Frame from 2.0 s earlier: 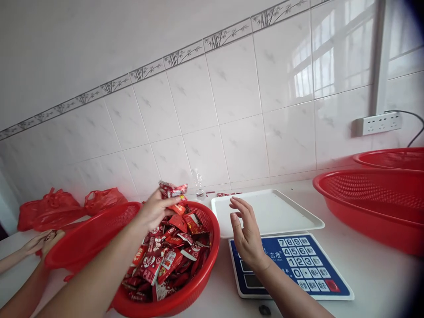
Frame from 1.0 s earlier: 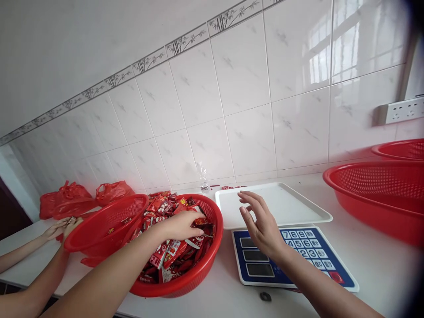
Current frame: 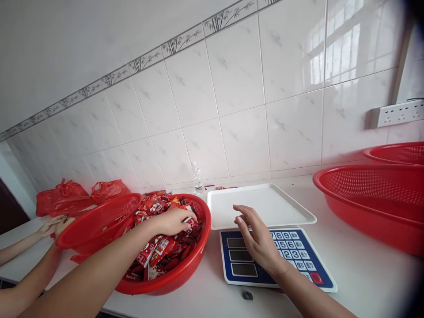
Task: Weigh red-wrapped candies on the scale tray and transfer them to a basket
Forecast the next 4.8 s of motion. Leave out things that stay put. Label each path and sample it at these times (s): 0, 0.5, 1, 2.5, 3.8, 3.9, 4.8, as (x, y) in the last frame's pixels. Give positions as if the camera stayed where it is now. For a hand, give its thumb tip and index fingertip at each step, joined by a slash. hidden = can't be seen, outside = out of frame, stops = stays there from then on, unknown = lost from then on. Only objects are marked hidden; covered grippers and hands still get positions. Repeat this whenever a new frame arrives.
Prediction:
red and white candy packet: hidden hidden hidden (187, 211) (227, 206) stops
left hand: (190, 226)/(198, 223) (186, 259)/(200, 243) (200, 246)/(203, 242) (190, 225)/(191, 224) (229, 210)/(229, 208) (224, 205)/(225, 203) (184, 229)/(185, 223)
right hand: (239, 218)/(233, 207) (238, 219)/(233, 208) (238, 220)/(233, 209) (241, 216)/(235, 207) (246, 211)/(241, 202) stops

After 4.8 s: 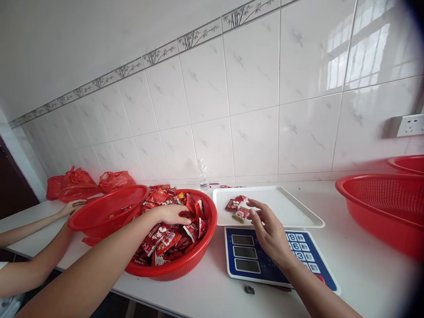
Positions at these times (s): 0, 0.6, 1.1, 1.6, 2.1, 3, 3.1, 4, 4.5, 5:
gold-edged red candy packet: (241, 215) (241, 215) (241, 215) (241, 215) (241, 215) (241, 215) (241, 215) (241, 215) (241, 215) (251, 211)
red packet with circle pattern: hidden (193, 184) (227, 200) (233, 209) stops
left hand: (190, 222)/(190, 217) (192, 191)/(191, 188) (222, 190)/(223, 191) (198, 187)/(195, 194) (181, 217)/(185, 214) (222, 201)/(221, 193) (243, 208)/(237, 194) (265, 200)/(261, 190) (251, 188)/(247, 195) (229, 219)/(229, 204)
right hand: (251, 210)/(247, 202) (254, 209)/(249, 200) (263, 204)/(258, 196) (261, 204)/(257, 196) (259, 206)/(253, 198) (262, 204)/(258, 196) (264, 203)/(259, 195) (280, 197)/(273, 190) (280, 197)/(274, 189) (253, 208)/(248, 205)

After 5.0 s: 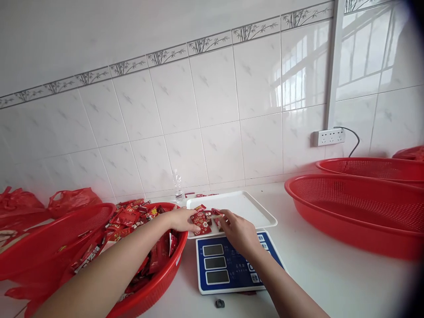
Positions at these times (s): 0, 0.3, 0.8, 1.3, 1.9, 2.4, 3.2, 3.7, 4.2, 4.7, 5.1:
small red wrapped sweet: hidden hidden hidden hidden hidden hidden hidden hidden hidden (156, 216) (196, 214)
left hand: (200, 232)/(201, 216) (198, 209)/(199, 207) (151, 237)/(155, 232) (152, 241)/(153, 237) (146, 254)/(149, 247) (146, 243)/(148, 233) (126, 297)/(131, 314) (148, 273)/(152, 274) (142, 289)/(153, 287) (150, 222)/(160, 215) (197, 217)/(200, 211)

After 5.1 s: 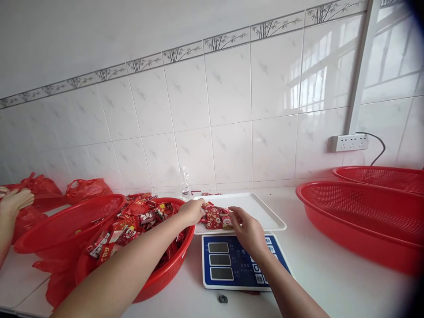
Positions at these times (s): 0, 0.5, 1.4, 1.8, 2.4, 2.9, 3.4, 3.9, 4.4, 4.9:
small red candy: hidden hidden hidden (203, 205) (203, 205) (203, 205) (203, 205) (202, 205) (235, 196) hidden
red packet with circle pattern: (213, 218) (213, 219) (215, 212) (216, 195) (278, 198) (347, 202) hidden hidden hidden hidden
small red wrapped sweet: (203, 210) (200, 219) hidden hidden hidden hidden hidden hidden hidden hidden
left hand: (204, 213)/(207, 208) (190, 201)/(192, 196) (188, 203)/(192, 194) (188, 203)/(192, 195) (186, 203)/(190, 196) (188, 204)/(192, 198) (188, 209)/(192, 202) (187, 209)/(191, 201) (184, 212)/(186, 212) (181, 237)/(186, 236)
right hand: (231, 213)/(228, 210) (222, 220)/(219, 213) (207, 203)/(210, 204) (214, 188)/(216, 197) unknown

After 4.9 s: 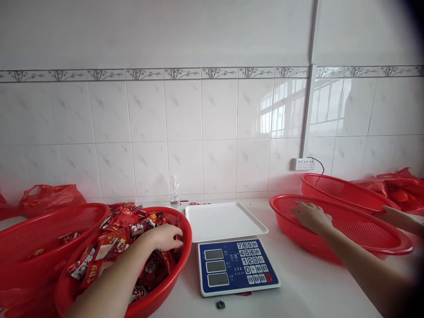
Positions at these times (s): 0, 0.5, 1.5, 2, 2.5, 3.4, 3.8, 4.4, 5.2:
red packet with yellow print: hidden hidden hidden hidden hidden hidden (170, 223) (219, 226) (219, 226)
small dark red candy packet: hidden hidden hidden hidden hidden hidden hidden (208, 214) (202, 222)
left hand: (181, 245)/(184, 245) (172, 250)/(182, 245) (141, 258)/(150, 256) unknown
right hand: (289, 205)/(293, 206) (213, 232)/(209, 224) (225, 230)/(218, 229) (223, 232)/(218, 231) (223, 233)/(218, 231) (224, 232)/(219, 231) (224, 231)/(220, 230) (226, 228)/(222, 222) (223, 231)/(219, 225)

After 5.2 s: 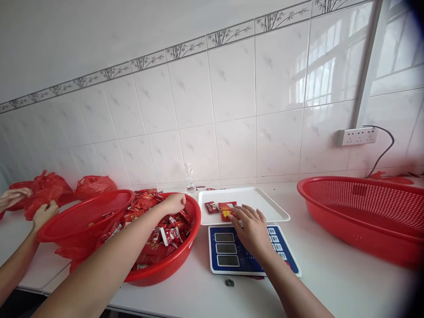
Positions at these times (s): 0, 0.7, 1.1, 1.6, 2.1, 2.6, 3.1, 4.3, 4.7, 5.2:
red candy packet with white print: hidden hidden hidden hidden hidden (184, 199) (214, 206) (214, 216) stops
left hand: (182, 206)/(185, 206) (184, 242)/(188, 215) (180, 216)/(184, 215) (176, 234)/(184, 219) (175, 233)/(187, 232) (189, 207)/(189, 203) (210, 213)/(218, 203) (190, 200)/(195, 199) (175, 241)/(178, 240) (183, 250)/(184, 247)

